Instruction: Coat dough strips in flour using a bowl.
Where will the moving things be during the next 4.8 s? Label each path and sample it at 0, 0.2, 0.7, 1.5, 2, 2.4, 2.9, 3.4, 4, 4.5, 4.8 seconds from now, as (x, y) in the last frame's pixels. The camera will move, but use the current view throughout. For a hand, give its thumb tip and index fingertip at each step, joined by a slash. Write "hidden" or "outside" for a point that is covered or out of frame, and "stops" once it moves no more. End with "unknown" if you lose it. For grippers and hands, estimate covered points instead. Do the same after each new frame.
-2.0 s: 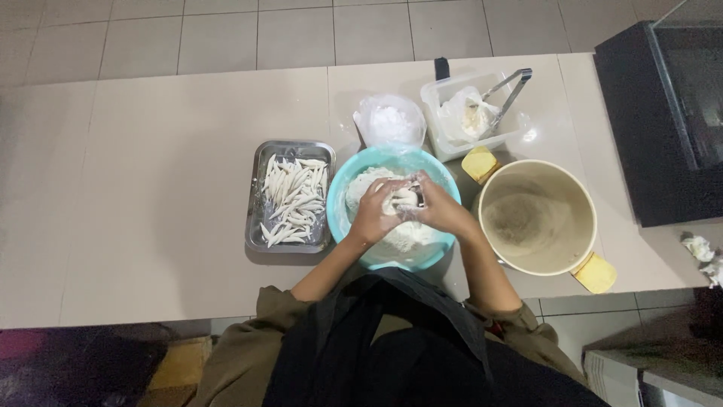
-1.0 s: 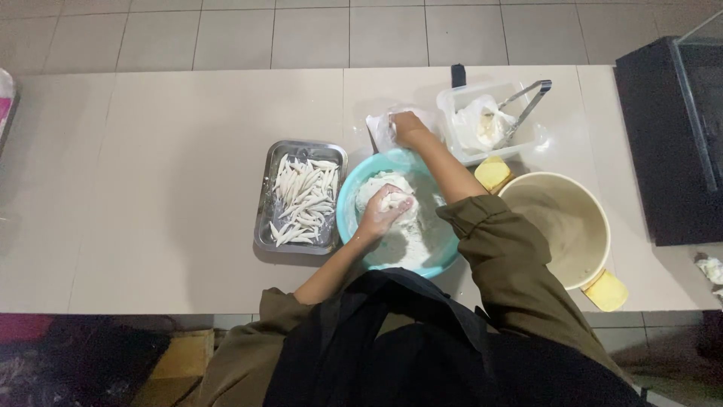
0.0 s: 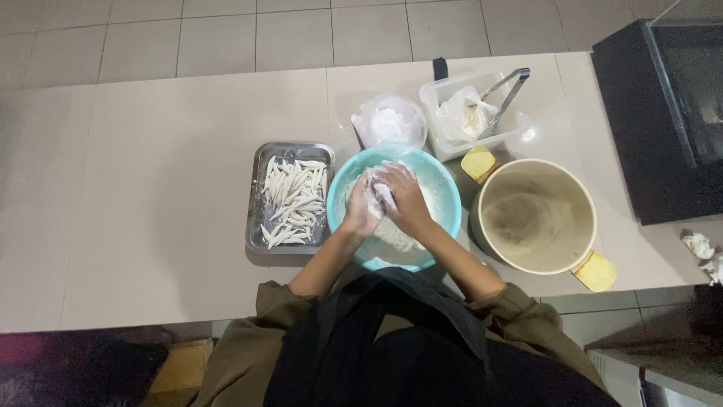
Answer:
lump of white dough: (378, 197) (387, 189) (395, 191) (393, 201) (394, 206) (402, 198) (404, 198) (399, 200) (400, 201) (410, 194) (405, 202)
left hand: (365, 172)/(386, 169) (374, 180)/(386, 173) (381, 179)/(399, 173) (384, 177)/(392, 177) (384, 180)/(389, 183) (389, 183)/(396, 171) (372, 185)/(407, 185) (389, 178)/(398, 189) (402, 198)/(400, 171) (393, 189)/(401, 181) (388, 188)/(410, 187)
right hand: (381, 194)/(376, 177) (382, 196)/(391, 166) (396, 186)/(403, 169) (392, 200)/(405, 176) (403, 193)/(393, 184) (394, 196)/(391, 188) (392, 199)/(399, 184) (397, 196)/(412, 172) (401, 190)/(390, 187) (403, 193)/(415, 179) (390, 205)/(401, 202)

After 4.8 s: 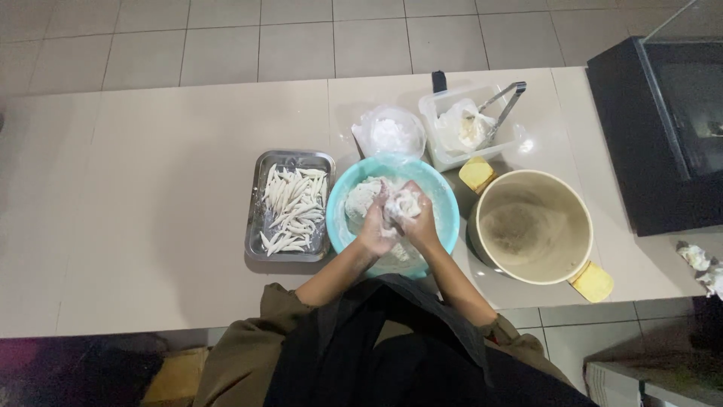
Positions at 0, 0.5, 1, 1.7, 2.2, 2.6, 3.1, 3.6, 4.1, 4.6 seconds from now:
lump of white dough: (402, 206) (381, 203) (393, 207) (401, 212) (392, 213) (393, 209) (402, 208) (400, 206) (389, 209) (385, 202)
left hand: (386, 191)/(408, 191) (389, 188)/(382, 187) (362, 190)/(380, 167) (382, 184)/(403, 185) (369, 181)/(383, 190) (349, 188)/(366, 161) (382, 179)/(409, 187) (396, 196)/(409, 185) (354, 171)/(374, 191) (368, 178)/(380, 173)
right hand: (387, 208)/(398, 206) (393, 203)/(391, 190) (386, 209)/(390, 186) (395, 207)/(409, 174) (399, 195)/(392, 183) (385, 206)/(382, 202) (401, 200)/(400, 200) (391, 200)/(425, 166) (387, 212)/(393, 203) (381, 209)/(392, 175)

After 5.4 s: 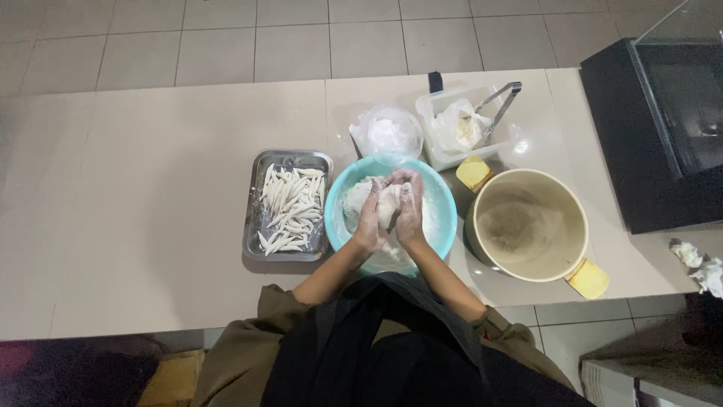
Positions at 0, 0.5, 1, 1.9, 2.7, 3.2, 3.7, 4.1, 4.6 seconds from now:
lump of white dough: (390, 203) (384, 204) (398, 205) (378, 201) (376, 186) (384, 199) (387, 190) (377, 190) (385, 185)
left hand: (374, 182)/(401, 176) (374, 178)/(382, 196) (403, 206)/(398, 175) (363, 177)/(384, 181) (367, 180)/(373, 172) (379, 181)/(387, 171) (359, 167)/(389, 163) (367, 179)/(381, 171) (374, 184)/(379, 173)
right hand: (403, 188)/(396, 177) (388, 199)/(391, 179) (400, 193)/(388, 188) (375, 198)/(379, 174) (387, 141)/(383, 130) (382, 140)/(379, 132) (378, 141)/(376, 146) (373, 187)/(373, 167) (386, 183)/(394, 166)

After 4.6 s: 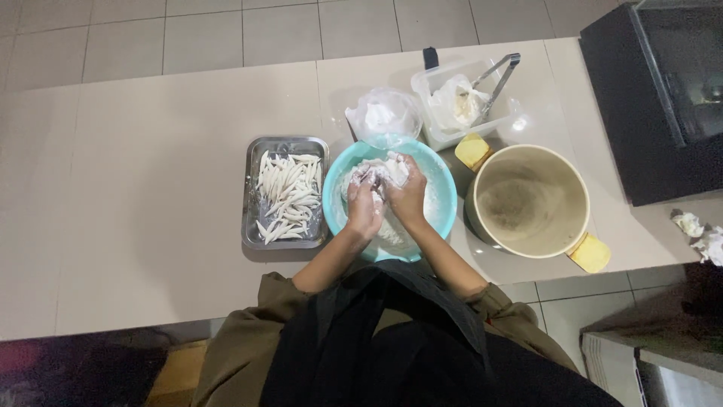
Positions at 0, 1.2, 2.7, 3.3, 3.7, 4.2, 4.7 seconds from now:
lump of white dough: (382, 175) (378, 181) (386, 196) (379, 198) (388, 196) (381, 194) (380, 198)
left hand: (371, 174)/(375, 163) (365, 165)/(379, 173) (368, 167)/(387, 176) (340, 174)/(362, 150) (357, 169)/(385, 166) (360, 162)/(374, 177) (343, 175)/(365, 148)
right hand: (382, 174)/(390, 156) (375, 185)/(378, 163) (374, 201)/(382, 176) (371, 196)/(375, 178) (378, 195)/(377, 186) (385, 187)/(389, 169) (375, 196)/(374, 177)

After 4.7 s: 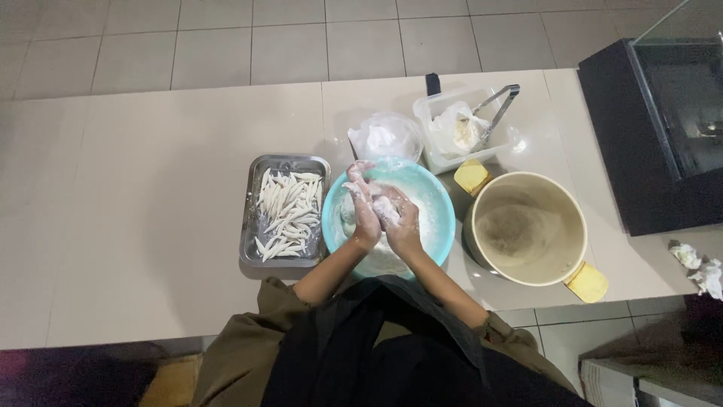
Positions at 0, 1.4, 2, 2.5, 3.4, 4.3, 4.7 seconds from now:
lump of white dough: (383, 209) (398, 208) (402, 205) (389, 204) (400, 205) (388, 206) (392, 218)
left hand: (347, 186)/(369, 160) (402, 220)/(400, 189) (377, 189)/(387, 179) (368, 179)/(381, 197) (370, 181)/(389, 173) (362, 182)/(391, 181) (343, 179)/(371, 171)
right hand: (378, 207)/(378, 189) (404, 197)/(392, 190) (390, 206)/(398, 194) (402, 198)/(404, 182) (390, 204)/(406, 192) (400, 197)/(391, 174) (382, 216)/(386, 210)

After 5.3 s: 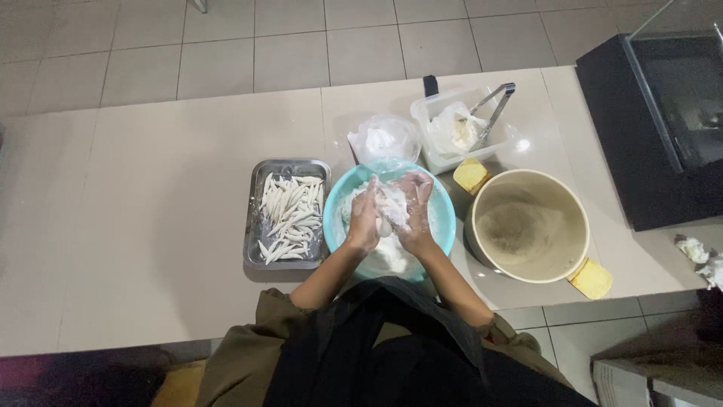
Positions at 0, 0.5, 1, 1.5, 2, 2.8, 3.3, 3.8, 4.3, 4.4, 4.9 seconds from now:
lump of white dough: (389, 208) (394, 208) (392, 212) (389, 201) (383, 205) (403, 207) (377, 209) (392, 212) (410, 207) (416, 207) (405, 201)
left hand: (373, 182)/(386, 193) (392, 203)/(399, 186) (353, 183)/(384, 173) (373, 177)/(401, 172) (381, 187)/(383, 187) (372, 186)/(389, 173) (357, 173)/(373, 186) (394, 224)/(382, 206) (393, 213)/(396, 181) (391, 206)/(396, 178) (392, 192)/(401, 177)
right hand: (382, 214)/(389, 188) (399, 200)/(389, 182) (379, 209)/(384, 208) (397, 199)/(396, 181) (399, 196)/(382, 182) (393, 204)/(399, 201) (367, 226)/(379, 195) (421, 196)/(389, 183) (392, 210)/(398, 197) (397, 210)/(411, 192) (391, 205)/(414, 168)

